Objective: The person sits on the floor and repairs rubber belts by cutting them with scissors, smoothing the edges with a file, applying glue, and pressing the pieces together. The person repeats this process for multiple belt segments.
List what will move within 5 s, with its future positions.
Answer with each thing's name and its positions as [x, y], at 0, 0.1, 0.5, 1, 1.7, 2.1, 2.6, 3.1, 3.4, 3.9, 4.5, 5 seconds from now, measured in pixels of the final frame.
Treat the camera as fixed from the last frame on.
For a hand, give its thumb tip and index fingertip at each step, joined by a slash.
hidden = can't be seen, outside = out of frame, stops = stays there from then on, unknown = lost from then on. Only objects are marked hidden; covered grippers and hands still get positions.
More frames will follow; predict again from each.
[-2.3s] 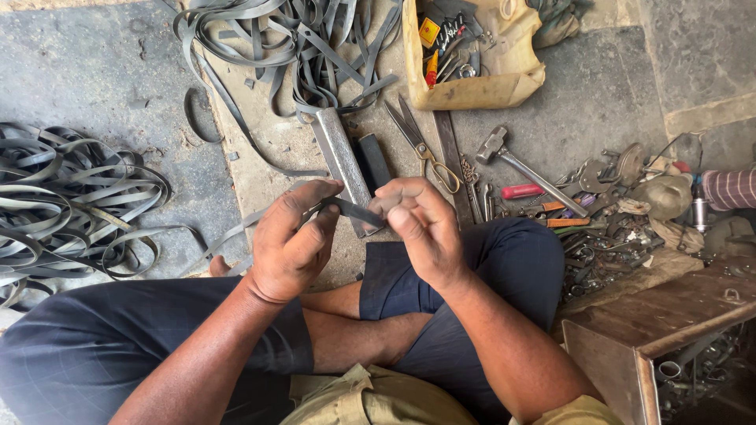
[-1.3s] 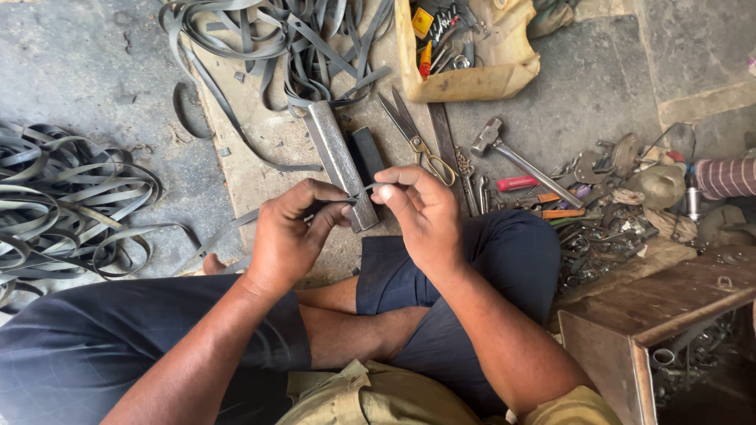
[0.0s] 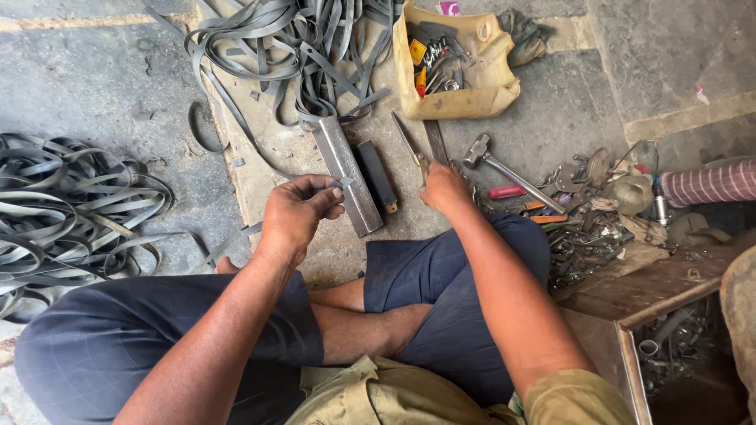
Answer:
dark gray rubber strip: [337, 184] [339, 184] [337, 179] [342, 189] [337, 187] [344, 189] [344, 189] [341, 220] [340, 217] [349, 188] stops
brass-handled scissors: [419, 159] [415, 166] [379, 220] [373, 224] [406, 174] [409, 166] stops
left hand: [337, 191]/[339, 187] [338, 191]/[341, 185] [335, 188]/[338, 176] [343, 196]/[346, 187] [342, 192]/[339, 184] [340, 190]/[337, 187] [340, 194]/[337, 193] [345, 202]/[350, 197] [342, 199]/[345, 195] [344, 193]/[342, 189] [344, 194]/[344, 196] [353, 200]/[354, 190]
right hand: [424, 182]/[431, 168] [406, 197]/[424, 182] [374, 256]/[374, 237] [362, 259]/[371, 244] [393, 207]/[415, 199] [402, 187]/[410, 165] [366, 182]/[361, 174] [366, 191]/[358, 177] [363, 190]/[358, 177] [357, 198]/[354, 177] [357, 201]/[351, 176] [365, 182]/[361, 181]

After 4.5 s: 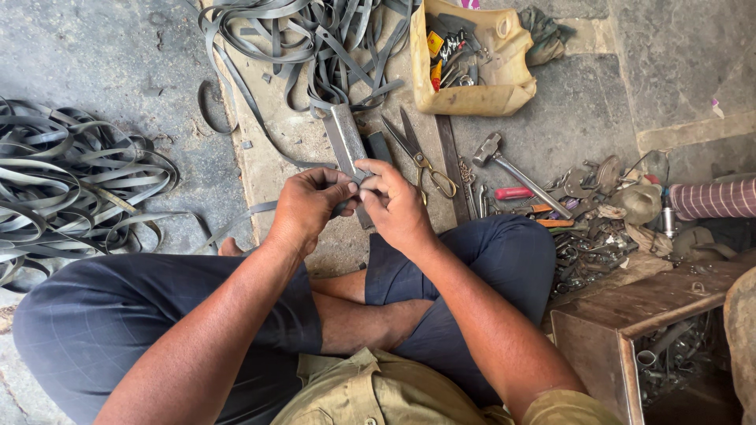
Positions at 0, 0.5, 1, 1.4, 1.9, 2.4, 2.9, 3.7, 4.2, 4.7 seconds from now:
dark gray rubber strip: [357, 181] [361, 182] [344, 198] [361, 191] [359, 189] [363, 195] [364, 196] [362, 194] [349, 187] [345, 181]
sandpaper-covered wooden filing block: [379, 148] [379, 148] [379, 148] [379, 148] [379, 148] [379, 148] [379, 148] [379, 148] [379, 148] [410, 152]
left hand: [352, 184]/[351, 185] [360, 190]/[362, 181] [343, 161]/[339, 140] [359, 191]/[368, 203] [355, 193]/[361, 208] [359, 200]/[363, 205] [359, 198]/[364, 203] [357, 203]/[363, 196] [346, 197]/[350, 188] [343, 191]/[348, 182]
right hand: [364, 192]/[360, 165] [374, 173]/[370, 171] [356, 189]/[355, 185] [368, 181]/[362, 181] [369, 177]/[358, 179] [364, 180]/[365, 188] [367, 178]/[367, 186] [367, 176]/[366, 184] [393, 147]/[400, 137] [404, 147]/[395, 133]

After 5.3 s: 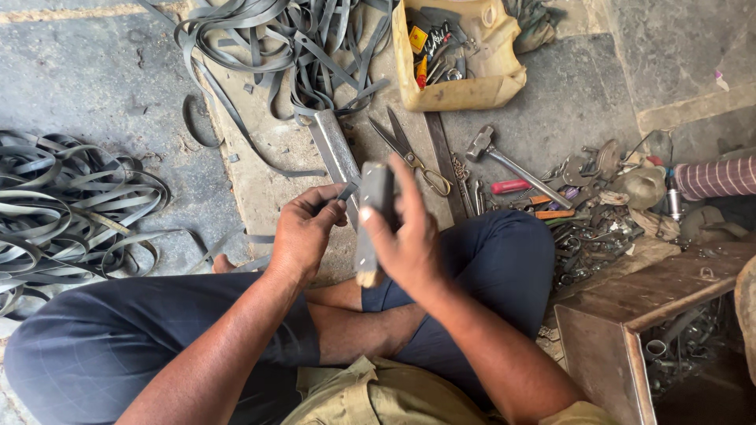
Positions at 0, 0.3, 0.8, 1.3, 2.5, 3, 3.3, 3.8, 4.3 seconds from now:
dark gray rubber strip: [345, 192] [357, 212] [362, 211] [363, 210] [340, 187] [339, 184] [341, 186] [343, 194] [341, 200]
sandpaper-covered wooden filing block: [373, 222] [397, 179] [421, 177] [426, 177] [392, 226] [390, 227] [388, 225] [372, 252] [374, 242]
left hand: [342, 206]/[347, 192] [357, 215]/[367, 204] [357, 219]/[368, 206] [358, 219]/[368, 203] [337, 201]/[339, 183] [336, 199]/[335, 180] [336, 198]/[336, 185] [342, 205]/[349, 190] [343, 210]/[352, 197]
right hand: [370, 210]/[396, 162] [390, 156]/[413, 124] [404, 148]/[432, 116] [406, 150]/[437, 115] [384, 204]/[412, 160] [385, 199]/[410, 157] [382, 198]/[405, 159] [366, 220]/[394, 171] [370, 212]/[399, 165]

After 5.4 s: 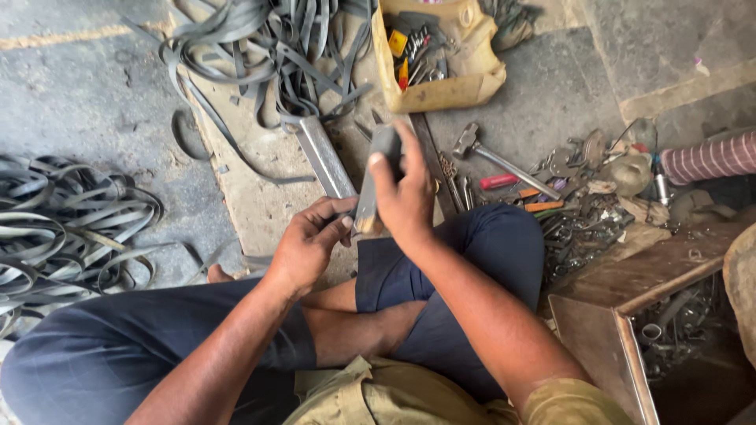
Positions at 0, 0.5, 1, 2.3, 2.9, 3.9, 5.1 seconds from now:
dark gray rubber strip: [347, 215] [347, 217] [334, 198] [344, 201] [331, 198] [317, 182] [322, 200]
sandpaper-covered wooden filing block: [377, 178] [387, 166] [391, 174] [394, 163] [352, 250] [364, 203] [353, 181]
left hand: [348, 221]/[359, 205] [346, 223]/[358, 206] [332, 215]/[344, 197] [338, 212]/[347, 199] [328, 214]/[340, 198] [314, 201]/[316, 173] [330, 204]/[327, 194]
right hand: [379, 161]/[402, 125] [382, 148]/[409, 112] [385, 165]/[412, 129] [393, 151]/[420, 120] [360, 213]/[384, 167] [369, 193]/[358, 166] [339, 194]/[361, 148]

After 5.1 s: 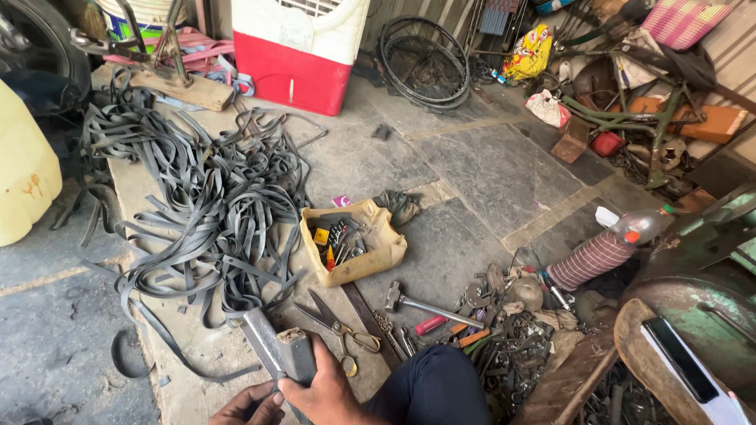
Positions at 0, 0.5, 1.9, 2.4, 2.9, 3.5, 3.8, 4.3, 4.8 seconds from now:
dark gray rubber strip: [272, 392] [274, 397] [282, 396] [277, 406] [282, 406] [292, 401] [279, 403] [285, 401] [290, 403]
sandpaper-covered wooden filing block: [298, 364] [310, 357] outside outside [306, 424] [323, 349] outside [310, 400] [315, 374]
left hand: [280, 393]/[277, 383] [275, 402]/[281, 393] [284, 409]/[292, 389] [287, 414]/[295, 392] [289, 408]/[297, 393] [294, 406]/[303, 392] [285, 406]/[294, 388] [286, 407]/[297, 385] [291, 411]/[303, 391]
right hand: [285, 381]/[301, 330] [297, 373]/[310, 338] [310, 395]/[322, 345] [300, 400]/[311, 347] [300, 400]/[310, 347] [318, 332]/[333, 296] [305, 400]/[317, 348] [304, 382]/[315, 336] [306, 359]/[320, 317]

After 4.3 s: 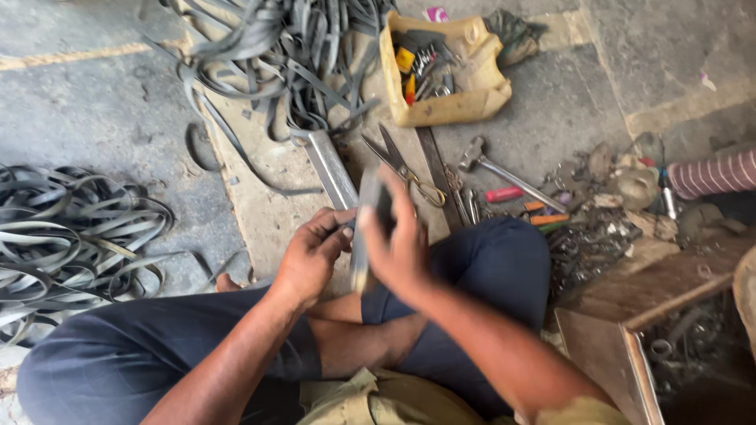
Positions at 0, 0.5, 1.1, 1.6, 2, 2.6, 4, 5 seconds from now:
dark gray rubber strip: [346, 226] [350, 229] [350, 226] [344, 219] [365, 212] [360, 197] [333, 206] [336, 208]
sandpaper-covered wooden filing block: [370, 230] [381, 210] [397, 182] [394, 186] [383, 186] [352, 257] [370, 152] [370, 152]
left hand: [347, 231]/[359, 214] [351, 236]/[364, 221] [348, 236]/[358, 222] [341, 234]/[352, 215] [359, 226]/[366, 209] [362, 208]/[367, 188] [330, 214]/[333, 211] [331, 214]/[337, 214]
right hand: [369, 214]/[387, 172] [375, 192]/[397, 151] [387, 174]/[413, 134] [389, 183]/[412, 145] [392, 170]/[403, 144] [381, 215]/[390, 170] [347, 258]/[326, 249] [343, 207]/[345, 207]

